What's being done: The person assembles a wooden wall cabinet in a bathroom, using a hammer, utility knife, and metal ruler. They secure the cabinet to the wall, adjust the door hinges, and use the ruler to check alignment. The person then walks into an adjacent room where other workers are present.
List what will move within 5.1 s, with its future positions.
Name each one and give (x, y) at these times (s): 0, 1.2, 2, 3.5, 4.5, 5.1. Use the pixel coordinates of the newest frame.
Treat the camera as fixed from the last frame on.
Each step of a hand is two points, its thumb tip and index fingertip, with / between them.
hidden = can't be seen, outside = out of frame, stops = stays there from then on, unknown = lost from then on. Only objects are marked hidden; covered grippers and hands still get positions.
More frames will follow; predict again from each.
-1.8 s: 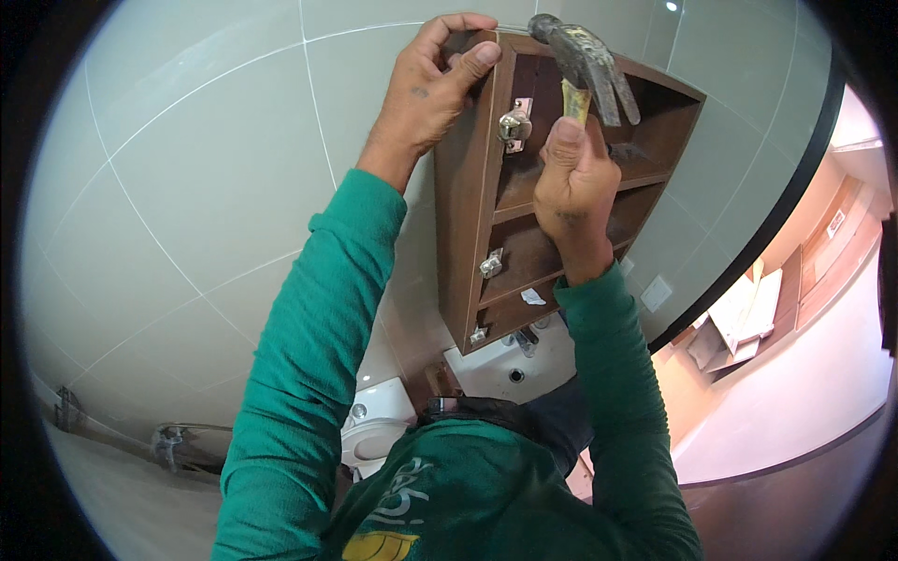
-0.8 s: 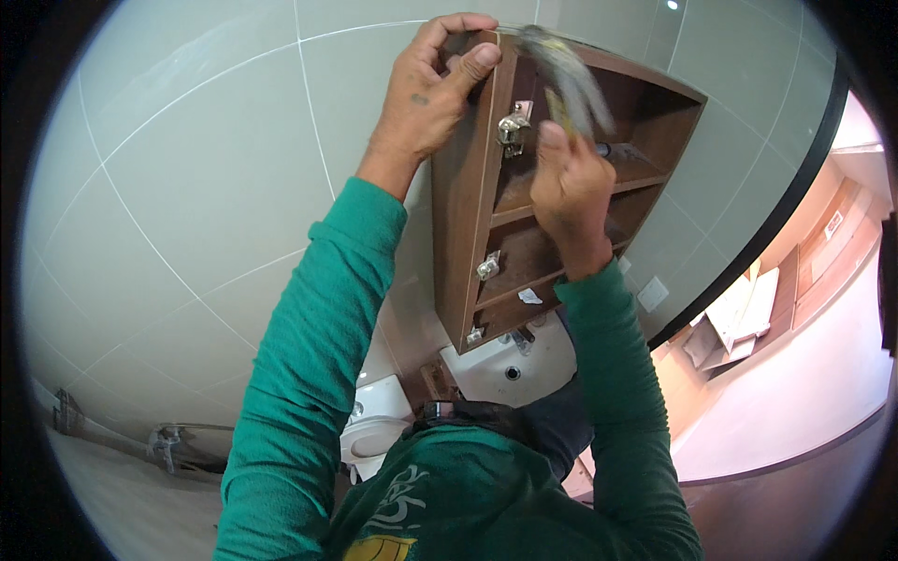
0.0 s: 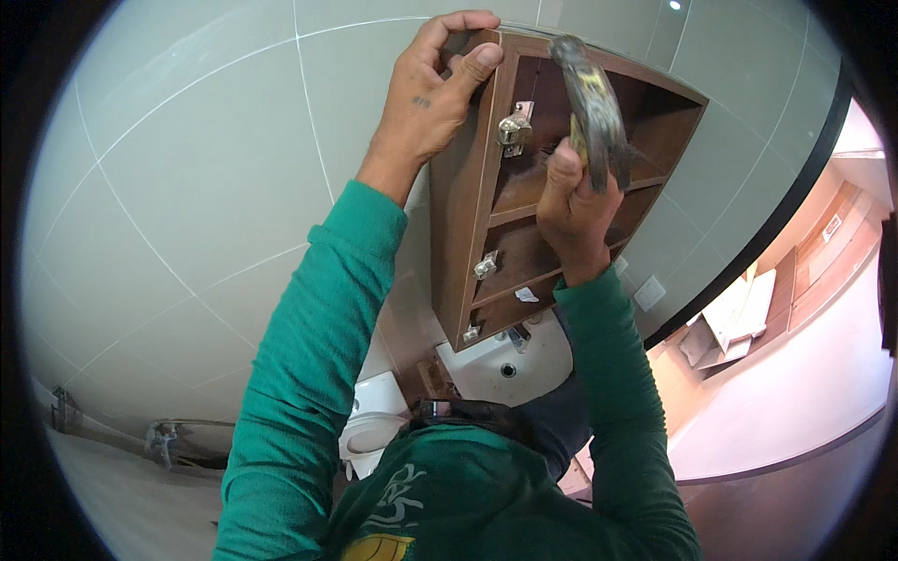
claw hammer with yellow and black handle: (584, 129) (549, 123) (569, 114) (665, 251) (757, 109) (684, 342)
flat metal ruler: (540, 31) (539, 30) (534, 38) (534, 38) (556, 51) outside
left hand: (501, 48)/(489, 22) (501, 50)/(486, 24) (520, 81)/(484, 23) (478, 83)/(421, 40) (530, 42)/(508, 29) outside
right hand: (547, 145)/(556, 141) (537, 142)/(554, 151) (543, 151)/(560, 146) (626, 290)/(608, 294) (704, 191)/(707, 173) (642, 373)/(652, 355)

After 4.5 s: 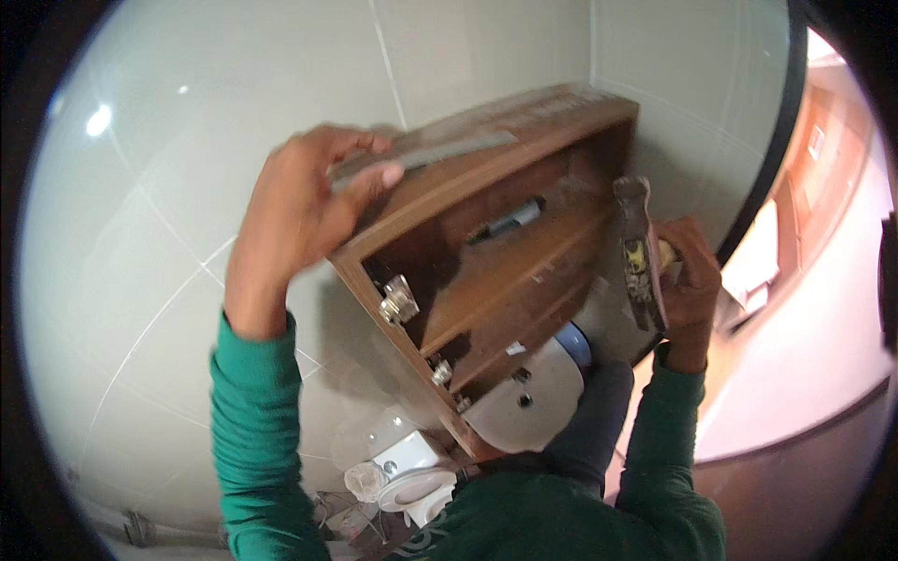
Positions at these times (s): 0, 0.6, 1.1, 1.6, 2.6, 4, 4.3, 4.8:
claw hammer with yellow and black handle: (657, 257) (639, 416) (521, 312) (521, 300) (531, 310) hidden hidden hidden
flat metal ruler: (425, 156) (383, 94) (458, 460) (510, 358) hidden hidden hidden hidden
left hand: (386, 173)/(367, 154) (316, 139)/(290, 139) (438, 499)/(429, 468) (495, 396)/(491, 362) (407, 333)/(350, 299) unknown
right hand: (641, 262)/(649, 223) (626, 415)/(634, 396) (520, 320)/(514, 306) (524, 301)/(522, 283) (687, 429)/(682, 433) (644, 304)/(686, 276) (640, 316)/(681, 283) (633, 319)/(668, 279)

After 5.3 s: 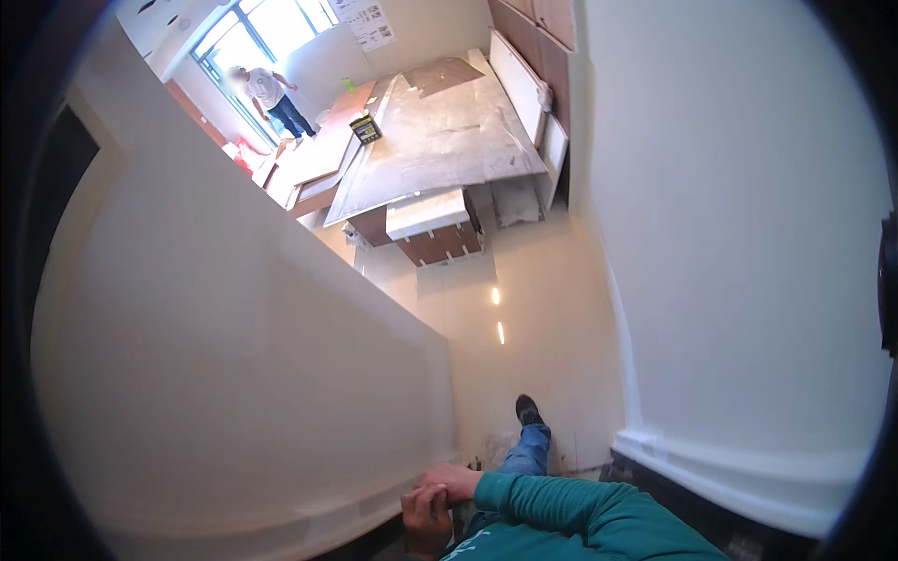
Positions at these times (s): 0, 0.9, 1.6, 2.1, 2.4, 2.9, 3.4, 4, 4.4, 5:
left hand: (440, 491)/(439, 490) (460, 351)/(462, 350) (391, 244)/(391, 248) (374, 340)/(374, 337) (330, 333)/(332, 336) (298, 338)/(298, 335) (275, 303)/(276, 302) (248, 303)/(249, 302) (231, 291)/(232, 292) (210, 273)/(212, 274)
right hand: (430, 502)/(432, 496) (627, 311)/(634, 322) (564, 252)/(570, 255) (430, 180)/(438, 182) (387, 232)/(398, 233) (380, 232)/(385, 237) (331, 205)/(335, 208) (304, 210)/(311, 210) (292, 221)/(298, 224) (279, 229)/(285, 234)

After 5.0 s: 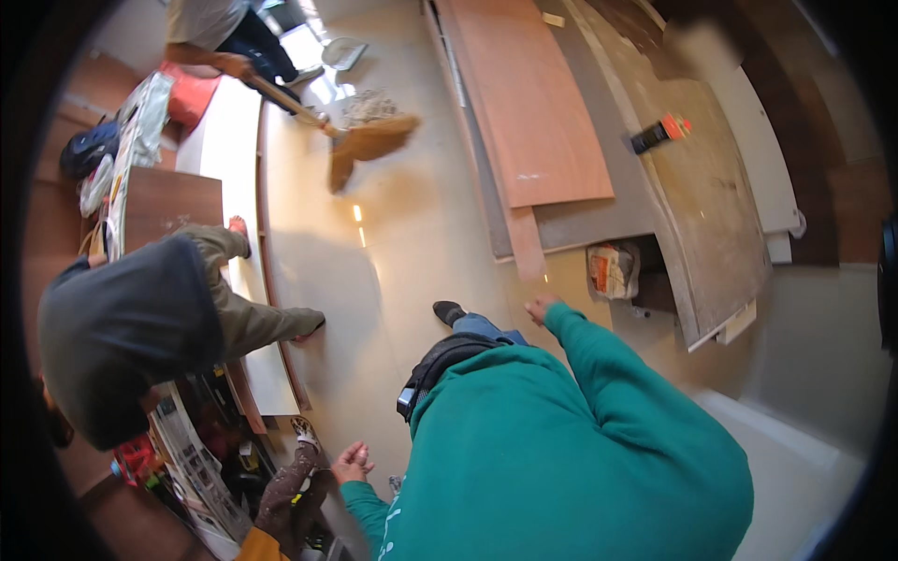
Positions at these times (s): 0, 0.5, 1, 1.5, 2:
left hand: (364, 449)/(361, 444) (443, 457)/(446, 460) (498, 455)/(500, 452) (474, 471)/(483, 466) (441, 508)/(442, 502)
right hand: (524, 311)/(531, 315) (497, 267)/(505, 272) (401, 333)/(412, 325) (370, 347)/(382, 341) (373, 357)/(382, 354)

